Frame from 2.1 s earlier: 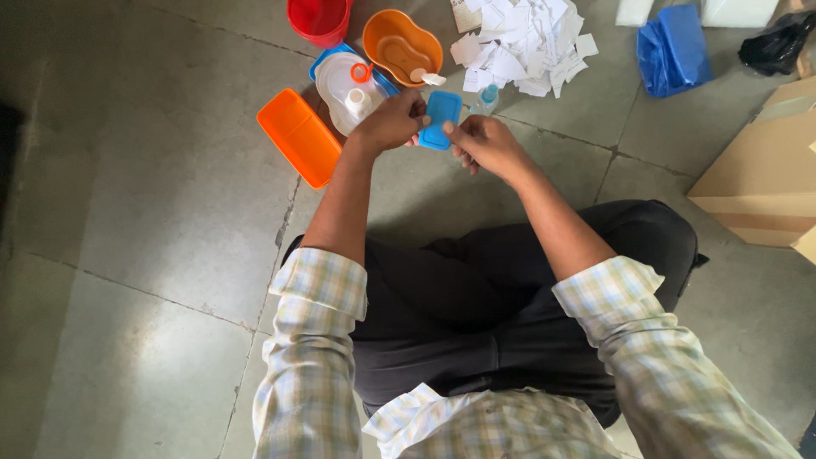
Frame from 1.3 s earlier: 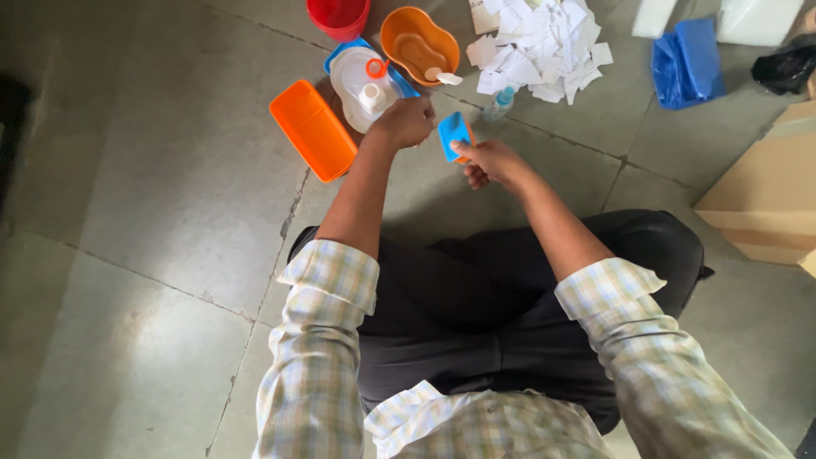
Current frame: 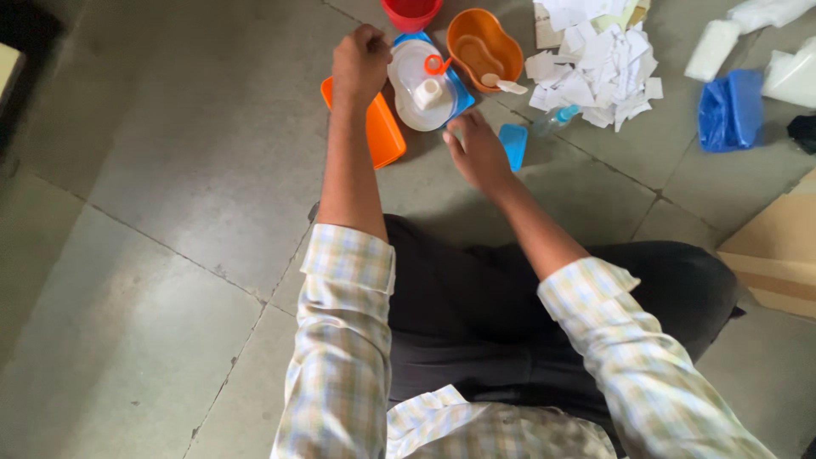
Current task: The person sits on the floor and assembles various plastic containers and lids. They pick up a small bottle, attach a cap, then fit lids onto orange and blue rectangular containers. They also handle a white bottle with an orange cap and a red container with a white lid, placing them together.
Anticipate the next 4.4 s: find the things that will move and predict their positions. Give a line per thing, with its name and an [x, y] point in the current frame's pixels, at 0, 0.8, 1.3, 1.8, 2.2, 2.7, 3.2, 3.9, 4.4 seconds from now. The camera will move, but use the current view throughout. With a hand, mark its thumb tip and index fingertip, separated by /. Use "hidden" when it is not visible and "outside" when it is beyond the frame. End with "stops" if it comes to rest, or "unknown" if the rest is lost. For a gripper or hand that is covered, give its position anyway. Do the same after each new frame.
small white plastic bottle: [430, 93] [431, 52] [470, 43] [552, 139] [539, 164] stops
white plastic spork: [505, 84] [505, 84] [505, 84] [505, 84] [505, 84] [505, 84] [520, 80] [543, 131] [531, 147]
left hand: [381, 39]/[383, 39] [432, 72]/[427, 37] [475, 55]/[451, 39] [530, 154]/[526, 121] [493, 150]/[482, 129] [478, 131]/[478, 114] [473, 114]/[478, 100] [507, 120]/[508, 111] [486, 137]/[498, 133]
right hand: [445, 136]/[453, 131] [462, 67]/[453, 56] [523, 100]/[504, 105] [548, 147]/[555, 131] [533, 174]/[547, 152] [535, 161]/[549, 136] [535, 101]/[529, 80] [572, 143]/[573, 139] [553, 154]/[557, 151]

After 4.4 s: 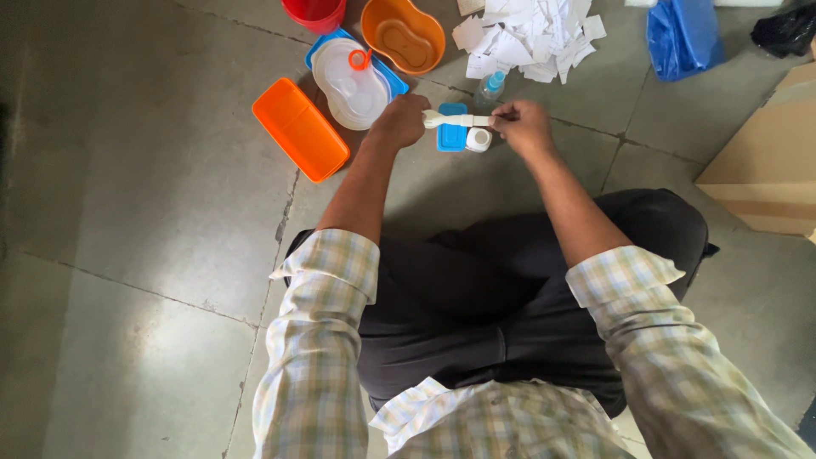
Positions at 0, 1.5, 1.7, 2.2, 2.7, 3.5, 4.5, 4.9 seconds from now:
small white plastic bottle: [478, 140] [478, 140] [478, 140] [478, 140] [473, 143] [490, 113] [475, 86] [461, 73]
orange flip-top cap: [360, 59] hidden [366, 62] [443, 105] [433, 111] [445, 77] [503, 44] [525, 47]
left hand: [417, 117]/[429, 110] [367, 70]/[376, 50] [367, 60]/[360, 47] [430, 89]/[444, 76] [416, 93]/[430, 96] [414, 56]/[429, 61] [493, 113]/[477, 57] [472, 102]/[466, 36]
right hand: [492, 120]/[496, 115] [445, 136]/[442, 130] [481, 113]/[476, 109] [487, 138]/[486, 125] [476, 152]/[483, 129] [498, 99]/[487, 81] [501, 82]/[511, 59] [513, 72]/[537, 49]

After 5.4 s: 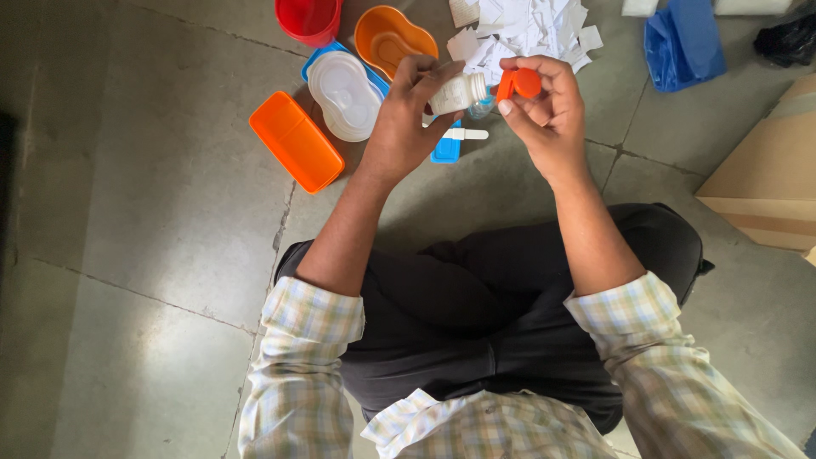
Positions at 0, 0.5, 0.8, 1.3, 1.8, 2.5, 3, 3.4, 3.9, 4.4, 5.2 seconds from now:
small white plastic bottle: [455, 94] [467, 88] [467, 90] [466, 92] stops
orange flip-top cap: [516, 84] [514, 83] [510, 89] [508, 92] [507, 93] [509, 98] [512, 101] [509, 95] [511, 100] stops
left hand: [458, 117]/[458, 62] [469, 111]/[453, 60] [466, 100]/[456, 55] [465, 97]/[458, 66] [468, 101]/[461, 68] stops
right hand: [506, 105]/[523, 65] [505, 104]/[519, 64] [500, 110]/[514, 71] [495, 118]/[511, 80] [497, 117]/[512, 77] [506, 110]/[511, 79] [511, 102]/[507, 76] [490, 128]/[507, 74] [495, 125]/[508, 87] [497, 125]/[511, 87] [493, 134]/[521, 63]

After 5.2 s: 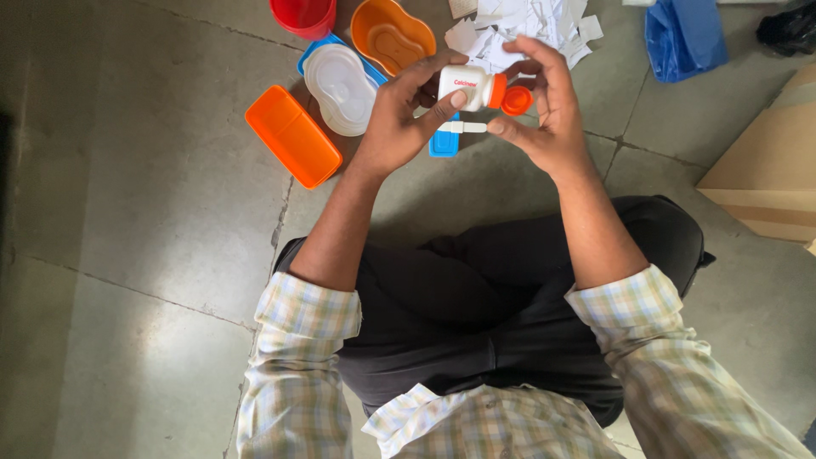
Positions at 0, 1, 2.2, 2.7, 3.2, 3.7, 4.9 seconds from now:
left hand: [465, 99]/[460, 60] [465, 100]/[461, 58] [463, 95]/[458, 58] [467, 96]/[461, 60] [475, 110]/[471, 62] [415, 58]/[442, 76] [453, 102]/[446, 42]
right hand: [490, 126]/[518, 52] [496, 110]/[502, 74] [488, 111]/[502, 79] [488, 113]/[500, 77] [493, 111]/[499, 82] [491, 111]/[507, 75] [490, 114]/[502, 75]

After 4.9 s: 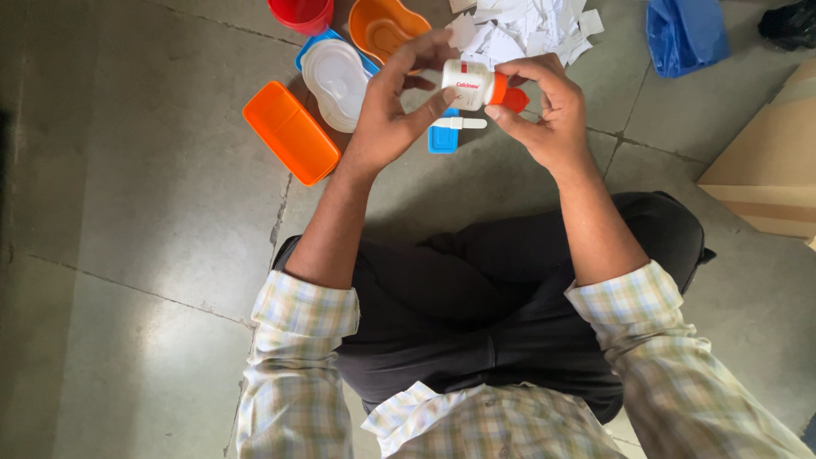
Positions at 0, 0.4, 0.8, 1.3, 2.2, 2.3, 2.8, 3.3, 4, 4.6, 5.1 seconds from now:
small white plastic bottle: [467, 85] [465, 82] [461, 87] [465, 89] [463, 86] [463, 85] [464, 83] [464, 95] [461, 91] [465, 105] [466, 102]
orange flip-top cap: [506, 93] [507, 89] [502, 88] [503, 95] [500, 91] [500, 90] [503, 88] [501, 99] [484, 55] [465, 78] [460, 75]
left hand: [451, 99]/[444, 38] [435, 70]/[446, 57] [455, 85]/[454, 68] [463, 94]/[459, 65] [451, 86]/[456, 72] [455, 89]/[457, 69] [463, 97]/[457, 55] [454, 82]/[473, 84] [460, 95]/[436, 76] [479, 105]/[476, 76] [481, 105]/[469, 57]
right hand: [488, 111]/[500, 72] [487, 108]/[499, 71] [485, 112]/[497, 70] [486, 115]/[499, 75] [482, 113]/[498, 74] [482, 114]/[497, 75] [478, 115]/[499, 64] [474, 118]/[494, 78] [492, 117]/[513, 34] [467, 127]/[471, 92] [466, 123]/[473, 92]

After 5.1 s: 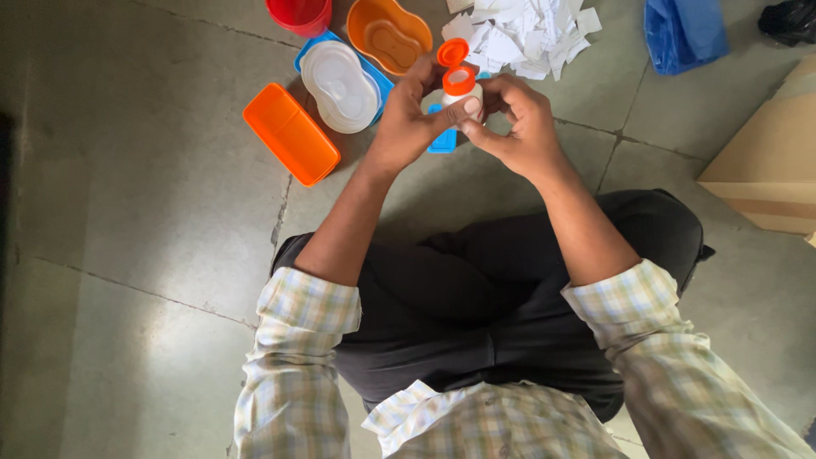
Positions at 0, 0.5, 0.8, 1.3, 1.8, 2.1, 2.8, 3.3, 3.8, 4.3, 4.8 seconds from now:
small white plastic bottle: [464, 102] [472, 99] [471, 95] [477, 103] [473, 93] [478, 106] [494, 128] [489, 128] stops
orange flip-top cap: [458, 75] [471, 66] [472, 60] [474, 72] [472, 62] [487, 83] [499, 120] [495, 121] stops
left hand: [478, 105]/[466, 57] [478, 148]/[472, 52] [475, 133]/[463, 43] [480, 140]/[467, 57] [465, 119]/[463, 48] [461, 103]/[469, 50] [438, 108]/[438, 98] [281, 40]/[283, 32] [278, 50]/[279, 42] [291, 48]/[291, 45] [290, 51]/[294, 45]
right hand: [464, 123]/[470, 92] [476, 108]/[489, 45] [475, 139]/[487, 48] [483, 140]/[487, 65] [473, 130]/[485, 57] [486, 96]/[497, 71] [495, 134]/[502, 113] [457, 122]/[469, 107] [353, 151]/[353, 134] [351, 160]/[340, 135] [351, 158]/[347, 141]

